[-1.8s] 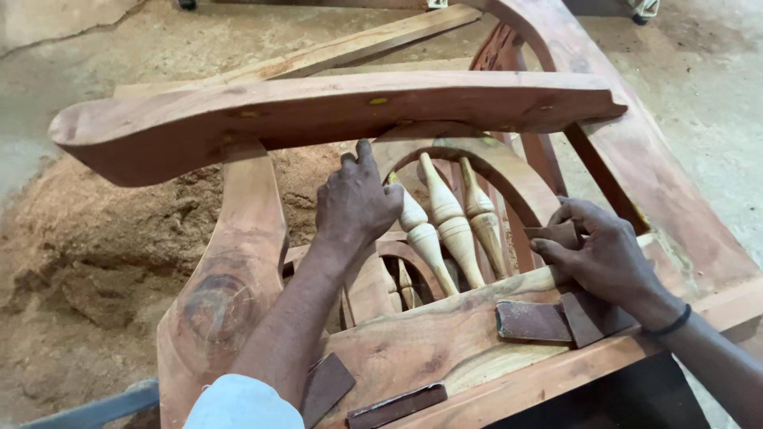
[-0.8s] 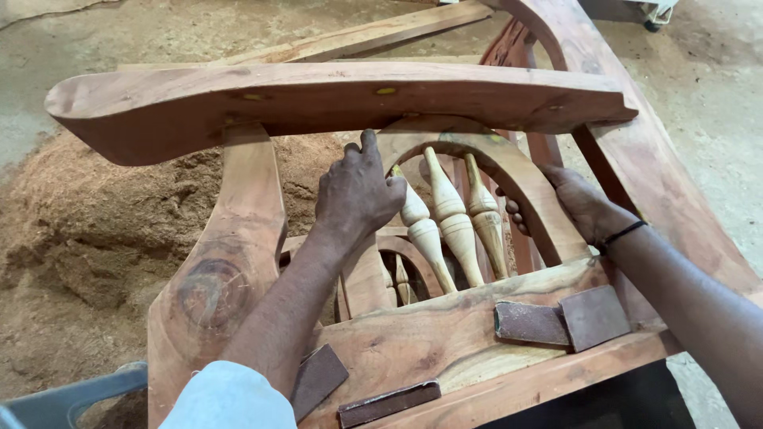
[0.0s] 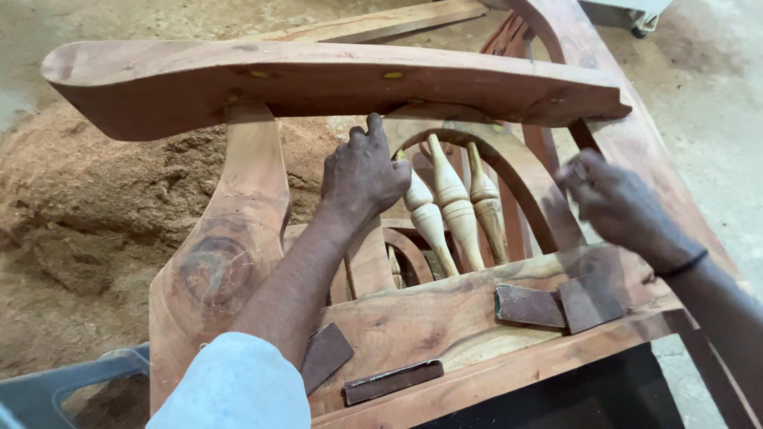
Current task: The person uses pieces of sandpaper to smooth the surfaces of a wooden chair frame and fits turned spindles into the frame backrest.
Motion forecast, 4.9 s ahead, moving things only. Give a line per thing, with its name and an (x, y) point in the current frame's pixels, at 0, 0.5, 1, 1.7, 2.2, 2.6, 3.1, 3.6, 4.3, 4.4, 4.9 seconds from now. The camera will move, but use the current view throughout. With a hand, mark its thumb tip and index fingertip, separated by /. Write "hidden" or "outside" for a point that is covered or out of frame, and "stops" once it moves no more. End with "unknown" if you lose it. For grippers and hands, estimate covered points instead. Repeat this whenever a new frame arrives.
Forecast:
small folded brown sandpaper piece: (565, 181) (542, 181) (608, 198) (568, 236) (565, 214) (574, 227) (566, 220) (555, 216) (511, 164) (500, 151) (497, 145)
left hand: (398, 165)/(367, 112) (396, 164)/(366, 114) (393, 164)/(362, 112) (390, 170)/(361, 119) (383, 165)/(359, 119) (402, 168)/(375, 118) stops
right hand: (563, 174)/(573, 182) (519, 204)/(549, 195) (622, 187)/(604, 207) (562, 227)/(563, 227) (551, 210)/(569, 216) (568, 219)/(590, 234) (554, 209)/(583, 218) (551, 209)/(576, 220) (508, 150)/(537, 162) (497, 142)/(527, 153) (495, 136)/(520, 147)

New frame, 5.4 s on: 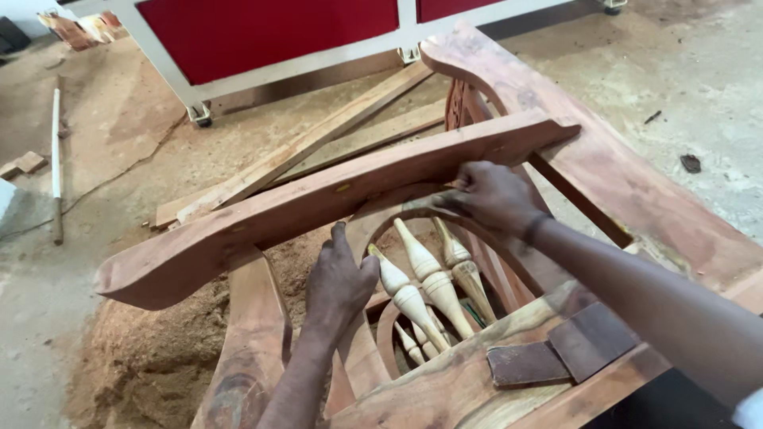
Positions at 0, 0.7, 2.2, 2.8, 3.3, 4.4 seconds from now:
small folded brown sandpaper piece: (451, 197) (464, 203) (477, 207) (423, 187) (509, 228) (459, 188)
left hand: (370, 256)/(335, 220) (365, 258)/(333, 223) (359, 255)/(327, 224) (356, 257)/(325, 225) (354, 259)/(323, 227) (363, 262)/(332, 230)
right hand: (438, 199)/(470, 198) (455, 201)/(489, 207) (465, 205)/(481, 195) (417, 184)/(436, 193) (497, 221)/(509, 232) (460, 187)/(475, 198)

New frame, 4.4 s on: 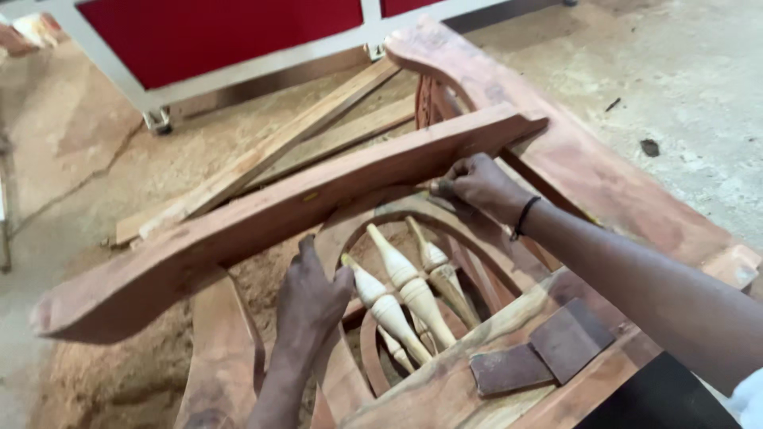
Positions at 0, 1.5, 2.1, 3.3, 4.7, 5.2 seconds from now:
small folded brown sandpaper piece: (439, 187) (485, 220) (498, 222) (476, 212) (491, 216) (489, 227)
right hand: (439, 187)/(455, 197) (495, 213)/(492, 218) (485, 214)/(486, 215) (467, 216)/(491, 220) (484, 222)/(516, 220) (474, 233)/(503, 223)

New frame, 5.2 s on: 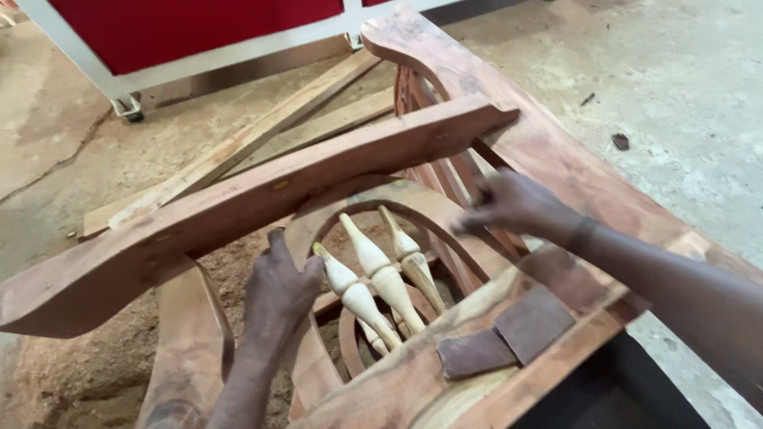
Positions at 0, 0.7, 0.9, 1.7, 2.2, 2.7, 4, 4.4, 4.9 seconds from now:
small folded brown sandpaper piece: (470, 223) (494, 253) (428, 196) (475, 217) (337, 311) (277, 345) (291, 318) (290, 385) (288, 418)
left hand: (314, 259)/(283, 235) (311, 258)/(278, 234) (319, 257)/(287, 232) (292, 262)/(274, 255) (368, 369)/(328, 307) (284, 364)/(283, 354) (299, 358)/(307, 311) (305, 411)/(308, 363) outside/(303, 404)
right hand: (454, 229)/(484, 219) (468, 252)/(493, 254) (421, 200)/(450, 200) (458, 219)/(496, 220) (337, 292)/(339, 313) (420, 210)/(420, 215) (389, 253)/(412, 241) (395, 263)/(413, 246) (390, 260)/(408, 246)

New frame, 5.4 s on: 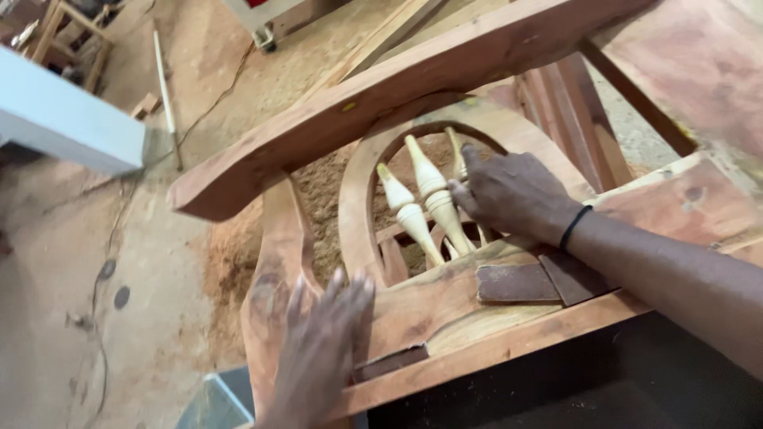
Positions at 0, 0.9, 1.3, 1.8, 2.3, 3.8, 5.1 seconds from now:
small folded brown sandpaper piece: (355, 290) (367, 279) (361, 269) (359, 271) (360, 258) hidden hidden
left hand: (349, 323)/(372, 279) (350, 305)/(371, 270) (358, 296)/(376, 270) (360, 290)/(365, 259) (358, 291)/(372, 251) (360, 200)/(378, 173) (413, 145)/(432, 114)

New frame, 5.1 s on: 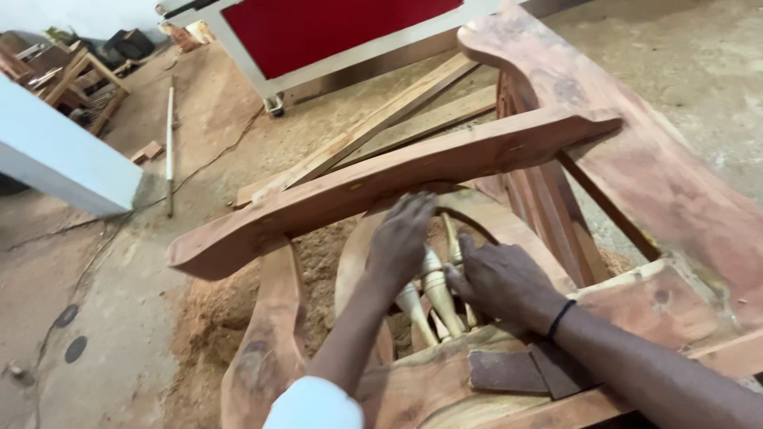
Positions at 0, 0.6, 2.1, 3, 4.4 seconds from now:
left hand: (410, 224)/(429, 196) (406, 216)/(418, 197) (425, 213)/(440, 197) (435, 206)/(449, 183) (358, 261)/(373, 235)

